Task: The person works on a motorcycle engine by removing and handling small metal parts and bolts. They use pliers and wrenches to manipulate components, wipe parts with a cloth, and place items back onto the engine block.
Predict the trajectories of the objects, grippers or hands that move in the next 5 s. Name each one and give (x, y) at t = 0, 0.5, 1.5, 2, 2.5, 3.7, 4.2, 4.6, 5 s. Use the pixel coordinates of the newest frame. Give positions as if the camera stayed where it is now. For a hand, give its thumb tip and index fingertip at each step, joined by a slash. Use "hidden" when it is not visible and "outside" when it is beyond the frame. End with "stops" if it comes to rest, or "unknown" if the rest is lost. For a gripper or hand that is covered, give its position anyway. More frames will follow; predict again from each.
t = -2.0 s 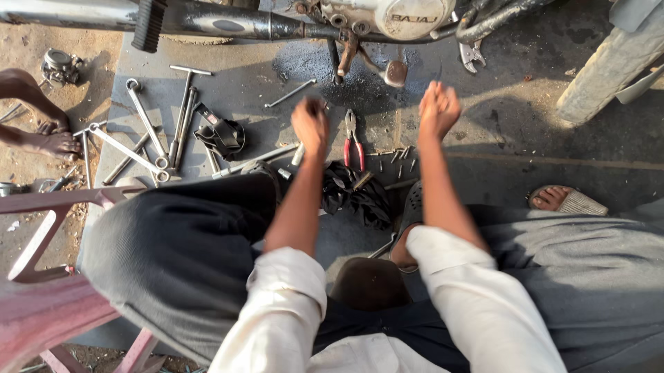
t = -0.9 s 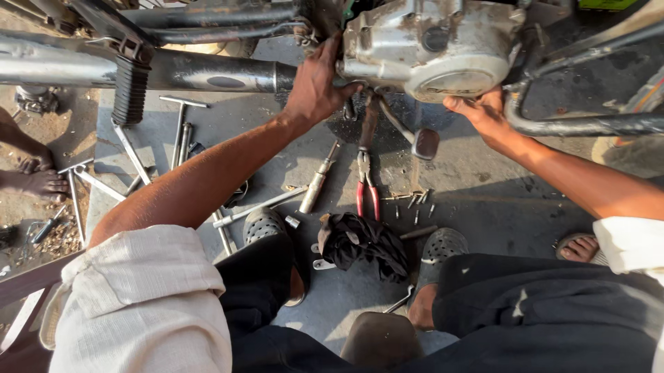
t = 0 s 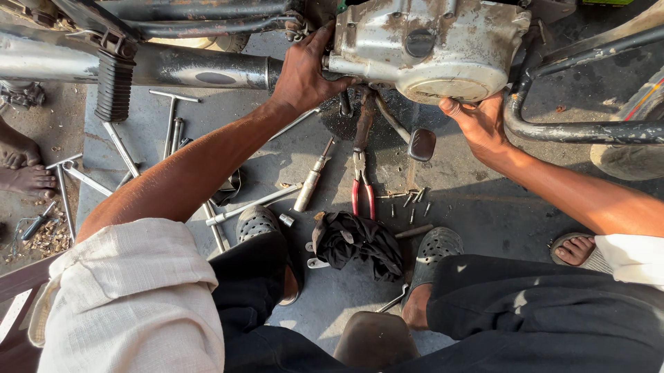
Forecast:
silver Bajaj engine cover: (427, 52) (428, 54) (428, 41) (428, 46) (425, 37) (419, 39) (397, 49) stops
left hand: (351, 84)/(336, 20) (348, 83)/(336, 17) (353, 76)/(333, 17) (349, 60)/(326, 22) (331, 48)/(324, 16) (339, 58)/(324, 15) (338, 58)/(316, 25) (346, 56)/(315, 28) (345, 57)/(313, 26)
right hand: (442, 105)/(457, 70) (443, 108)/(456, 82) (448, 96)/(470, 64) (442, 101)/(454, 76) (438, 96)/(456, 65) (431, 99)/(460, 61) (421, 106)/(457, 62) (413, 106)/(457, 64) (421, 107)/(448, 64)

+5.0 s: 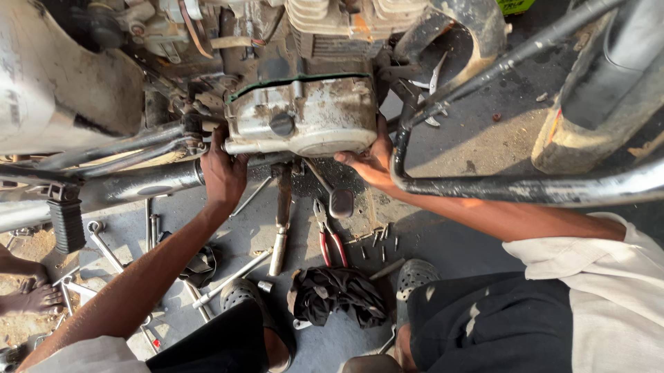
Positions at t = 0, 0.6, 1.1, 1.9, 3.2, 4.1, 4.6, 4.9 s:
silver Bajaj engine cover: (303, 117) (296, 108) (303, 114) (324, 99) (318, 100) (317, 102) (319, 102) (321, 119)
left hand: (255, 142)/(229, 123) (252, 139)/(228, 121) (259, 141)/(230, 127) (267, 126)/(283, 129) (265, 131)/(277, 126) (266, 132)/(276, 132) (269, 132)/(281, 133) (264, 138)/(275, 136)
right hand: (339, 161)/(359, 117) (328, 144)/(356, 110) (322, 146)/(374, 102) (375, 105)/(379, 96) (357, 108)/(378, 101) (354, 109)/(374, 100) (359, 104)/(366, 97) (362, 130)/(382, 110)

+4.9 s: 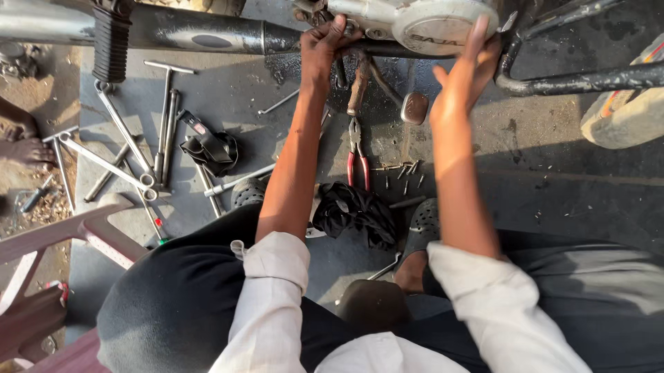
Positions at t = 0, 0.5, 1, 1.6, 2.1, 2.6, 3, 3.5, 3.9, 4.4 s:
black cloth rag: (354, 214) (369, 228) (348, 199) (341, 217) (335, 220) (345, 229) stops
large T-handle socket wrench: (241, 179) (241, 179) (241, 179) (241, 179) (238, 189) (238, 178) (260, 174) (304, 152) (323, 144) (341, 116)
black strap with clip: (210, 146) (210, 146) (210, 146) (210, 146) (210, 146) (210, 146) (245, 133) (326, 131) stops
left hand: (339, 28)/(346, 32) (306, 79)/(316, 82) (340, 152)/(332, 142) (363, 176)/(359, 165) (279, 166)/(278, 152) (256, 162)/(256, 158) (287, 137)/(277, 135) (249, 69)/(268, 90) (317, 63)/(324, 56) (313, 45)/(318, 36)
right hand: (477, 40)/(486, 31) (331, 225)/(322, 209) (361, 177)/(366, 159) (367, 190)/(367, 178) (347, 187)/(369, 176) (338, 172)/(348, 161) (317, 163)/(313, 159) (341, 181)/(349, 158) (313, 196)/(324, 162) (330, 160)/(347, 135)

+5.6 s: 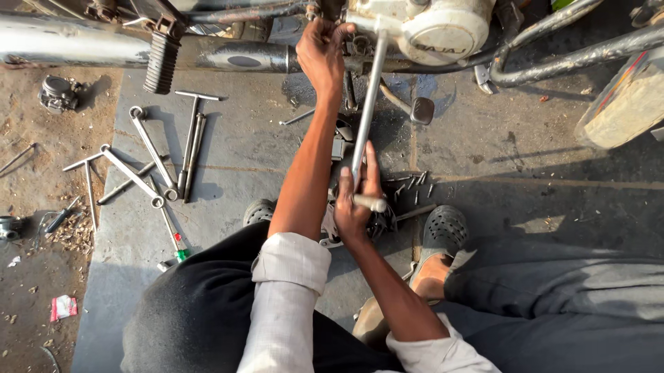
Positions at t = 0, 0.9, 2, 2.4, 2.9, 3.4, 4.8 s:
large T-handle socket wrench: (368, 109) (378, 104) (358, 194) stops
left hand: (346, 23)/(336, 37) (345, 26)/(336, 50) (342, 27)/(349, 52) (348, 28)/(354, 38) (348, 33)/(358, 40) (353, 28)/(359, 38) (353, 33)/(365, 39)
right hand: (345, 166)/(369, 142) (351, 166)/(374, 143) (465, 69)/(461, 70) (471, 54)/(458, 57) (472, 48)/(461, 56) (475, 43)/(462, 54) (406, 143)/(420, 136)

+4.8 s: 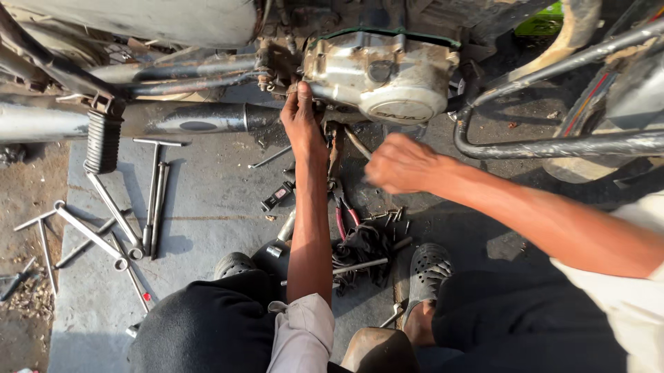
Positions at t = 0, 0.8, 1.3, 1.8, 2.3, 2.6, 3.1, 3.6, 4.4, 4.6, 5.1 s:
silver Bajaj engine cover: (381, 77) (376, 76) (377, 79) (357, 80) (340, 76) (349, 81) (370, 75) (376, 75) (378, 71) (379, 70) (384, 70)
left hand: (301, 88)/(316, 89) (299, 88)/(313, 87) (307, 88)/(319, 91) (287, 93)/(300, 89) (332, 110)/(295, 85) (333, 102)/(296, 87) (348, 96)/(311, 90) (347, 98)/(311, 95) (333, 91)/(295, 73) (331, 87)/(292, 71) (332, 90)/(312, 89)
right hand: (370, 186)/(383, 178) (387, 132)/(409, 146) (383, 135)/(411, 149) (371, 137)/(396, 149) (351, 134)/(376, 146) (364, 151)/(389, 154) (362, 202)/(360, 194) (386, 167)/(382, 164) (375, 147)/(371, 145) (368, 160)/(367, 155) (377, 158)/(375, 155)

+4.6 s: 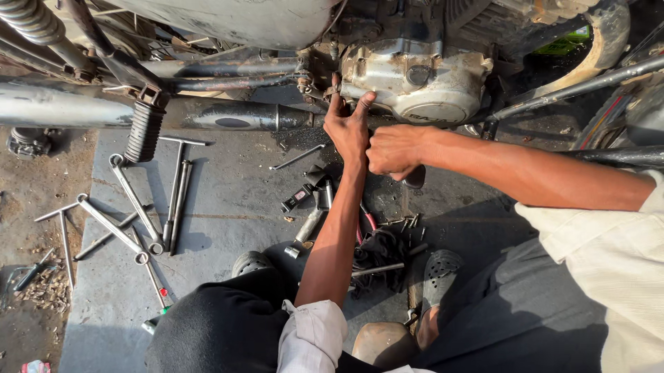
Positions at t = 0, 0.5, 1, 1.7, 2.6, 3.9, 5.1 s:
silver Bajaj engine cover: (415, 81) (419, 81) (412, 78) (402, 75) (402, 75) (402, 75) (393, 64)
left hand: (376, 93)/(336, 75) (376, 95)/(353, 94) (354, 96)/(346, 109) (328, 181)/(324, 195) (329, 61)/(314, 63) (325, 55)/(323, 66) (348, 67)/(317, 59)
right hand: (399, 167)/(399, 162) (409, 166)/(407, 163) (362, 247)/(371, 234) (376, 240)/(372, 229) (404, 173)/(399, 175) (368, 184)/(378, 195) (340, 202)/(359, 191)

